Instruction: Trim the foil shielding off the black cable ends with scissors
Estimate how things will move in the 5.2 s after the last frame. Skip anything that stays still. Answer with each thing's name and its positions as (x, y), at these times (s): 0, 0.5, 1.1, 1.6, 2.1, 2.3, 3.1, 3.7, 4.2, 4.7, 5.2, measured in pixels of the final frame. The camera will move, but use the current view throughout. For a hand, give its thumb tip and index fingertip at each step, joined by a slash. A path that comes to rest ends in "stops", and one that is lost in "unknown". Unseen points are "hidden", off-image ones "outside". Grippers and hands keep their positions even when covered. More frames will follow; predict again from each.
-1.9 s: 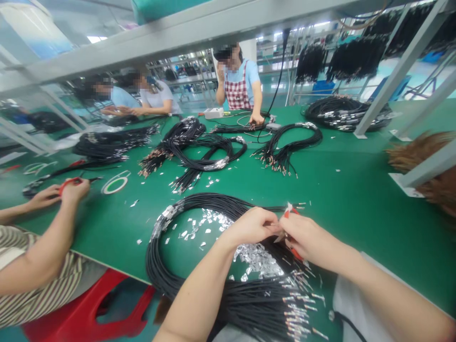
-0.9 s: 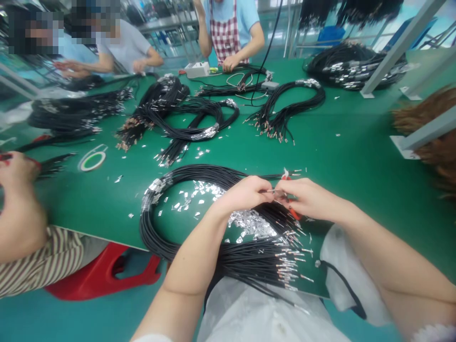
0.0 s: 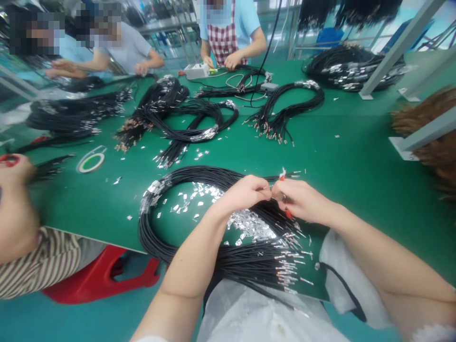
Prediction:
red-handled scissors: (284, 198) (288, 192) (283, 192) (288, 197) (292, 193) (293, 188) (283, 191) (292, 194) (297, 176) (289, 186) (290, 187)
small bunch of black cables: (270, 192) (272, 188) (272, 189) (274, 191) (276, 192) (281, 194) (274, 187) (275, 191) (276, 178) (267, 172) (267, 171)
left hand: (270, 194)/(261, 199) (272, 188)/(268, 196) (273, 191)/(266, 198) (277, 195)/(269, 201) (280, 197)/(276, 204) (284, 197)/(282, 206) (279, 189)/(269, 195) (281, 200)/(278, 208) (278, 178)/(278, 184) (273, 172)/(271, 173) (270, 172)/(270, 173)
right hand: (285, 200)/(283, 204) (285, 195)/(286, 195) (286, 196)/(281, 202) (282, 199)/(284, 194) (283, 200)/(287, 189) (282, 200)/(287, 186) (285, 190)/(282, 199) (282, 202)/(287, 189) (292, 174)/(292, 177) (272, 194)/(277, 185) (274, 195)/(278, 185)

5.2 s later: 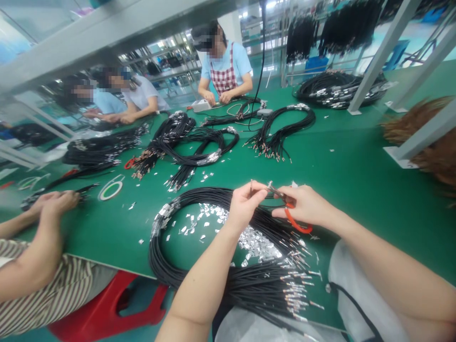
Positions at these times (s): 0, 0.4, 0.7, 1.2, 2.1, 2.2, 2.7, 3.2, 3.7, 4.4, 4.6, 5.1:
red-handled scissors: (289, 203) (300, 197) (284, 206) (283, 211) (285, 204) (283, 205) (283, 208) (284, 209) (284, 203) (294, 209) (286, 214) (285, 211)
small bunch of black cables: (264, 190) (272, 195) (270, 199) (274, 212) (268, 195) (269, 196) (266, 198) (267, 201) (265, 196) (251, 196) (252, 192) (253, 192)
left hand: (266, 191)/(267, 191) (272, 194)/(270, 199) (273, 204)/(272, 209) (274, 217)/(272, 222) (273, 195)/(269, 197) (275, 195)/(268, 199) (271, 191)/(266, 193) (272, 194)/(270, 195) (269, 190)/(266, 196) (257, 184)/(253, 190) (259, 184)/(257, 191) (259, 184)/(259, 193)
right hand: (274, 212)/(278, 202) (285, 194)/(282, 194) (277, 205)/(273, 206) (286, 215)/(283, 221) (264, 206)/(276, 198) (263, 205)/(276, 197) (264, 207)/(278, 203) (264, 212)/(280, 206) (266, 202)/(281, 198) (273, 212)/(280, 207) (265, 214)/(274, 220) (267, 206)/(267, 218)

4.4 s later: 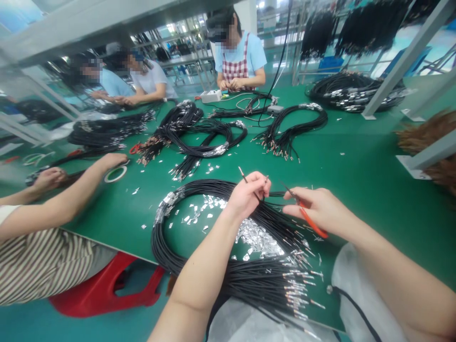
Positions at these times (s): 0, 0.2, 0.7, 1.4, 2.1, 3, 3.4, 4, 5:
red-handled scissors: (303, 209) (295, 213) (294, 210) (312, 195) (313, 191) (299, 203) (299, 204) (306, 196) (307, 222)
small bunch of black cables: (261, 192) (262, 187) (262, 187) (290, 200) (289, 194) (273, 187) (277, 190) (269, 185) (287, 208)
left hand: (268, 180)/(263, 186) (270, 180)/(267, 187) (270, 180)/(269, 189) (295, 205)/(290, 213) (290, 195)/(288, 201) (278, 184)/(273, 188) (282, 189)/(277, 192) (273, 181)/(267, 186) (288, 217)/(289, 221)
right hand: (281, 209)/(288, 205) (274, 211)/(281, 218) (277, 203)/(274, 215) (293, 193)/(299, 191) (293, 186)/(307, 188) (281, 207)/(286, 200) (280, 207)/(282, 197) (287, 192)/(291, 186) (293, 214)/(296, 214)

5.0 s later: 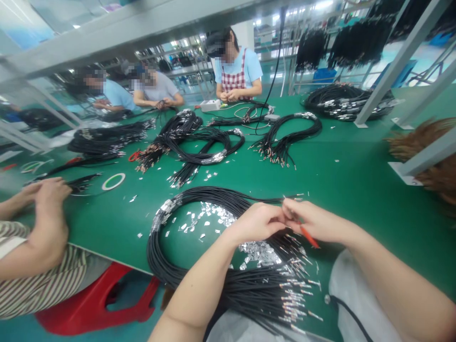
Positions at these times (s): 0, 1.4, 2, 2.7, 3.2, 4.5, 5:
red-handled scissors: (303, 229) (291, 214) (292, 208) (295, 219) (335, 198) (346, 201) (336, 204)
small bunch of black cables: (282, 215) (280, 202) (273, 204) (267, 198) (286, 200) stops
left hand: (284, 224)/(285, 228) (282, 202)/(281, 200) (276, 198)/(273, 203) (271, 195)/(265, 198) (286, 246)/(286, 203) (276, 235)/(281, 223) (278, 238)/(277, 226)
right hand: (289, 221)/(292, 221) (269, 213)/(288, 208) (274, 204)/(288, 200) (277, 216)/(280, 226) (314, 185)/(315, 195) (319, 189)/(325, 201) (310, 194)/(318, 206)

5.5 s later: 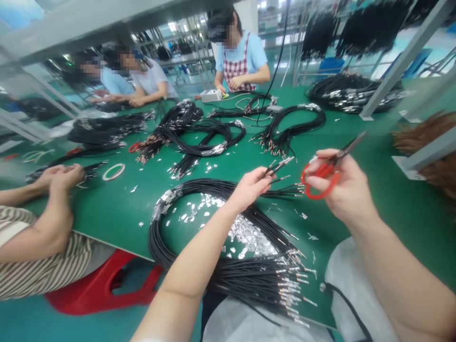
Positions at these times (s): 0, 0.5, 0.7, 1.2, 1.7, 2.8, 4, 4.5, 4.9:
red-handled scissors: (329, 168) (299, 170) (296, 175) (284, 176) (283, 177) (282, 188) (275, 198) (290, 204) (284, 192)
small bunch of black cables: (269, 172) (271, 177) (273, 182) (262, 173) (262, 178) (249, 173) (262, 193) (261, 198) (259, 190)
left hand: (273, 176)/(274, 177) (273, 183)/(270, 187) (278, 184)/(275, 182) (270, 179)/(267, 186) (272, 182)/(262, 185) (261, 176)/(256, 178) (263, 200)/(264, 202) (267, 203)/(266, 206) (261, 186)/(265, 189)
right hand: (307, 178)/(319, 157) (284, 170)/(292, 160) (282, 173)/(289, 164) (269, 175)/(277, 171) (269, 175)/(278, 172) (264, 192)/(269, 184) (269, 199)/(275, 209) (271, 200)/(283, 199) (268, 194)/(281, 190)

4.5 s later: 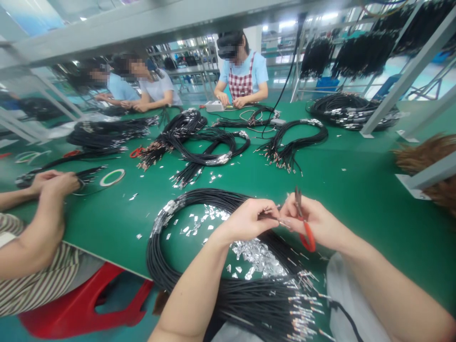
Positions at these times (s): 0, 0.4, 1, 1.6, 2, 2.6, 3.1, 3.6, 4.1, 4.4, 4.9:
red-handled scissors: (304, 223) (297, 211) (288, 211) (287, 210) (290, 202) (286, 217) (291, 211) (287, 207) stops
small bunch of black cables: (272, 215) (271, 207) (269, 198) (266, 198) (264, 200) (249, 195) (253, 194) (254, 194) (256, 195) stops
left hand: (279, 221)/(278, 224) (272, 202)/(277, 206) (279, 202)/(280, 206) (275, 198)/(273, 202) (271, 197)/(272, 203) (261, 189)/(258, 197) (263, 192)/(262, 194) (267, 193)/(264, 195) (269, 195)/(265, 197) (270, 196)/(266, 196) (271, 196)/(268, 196)
right hand: (283, 218)/(296, 217) (281, 212)/(293, 207) (270, 210)/(284, 203) (269, 211)/(285, 205) (272, 201)/(287, 193) (269, 215)/(272, 220) (276, 208)/(276, 215) (279, 203)/(281, 199) (280, 202)/(284, 194) (282, 203)/(285, 200) (290, 201)/(292, 205)

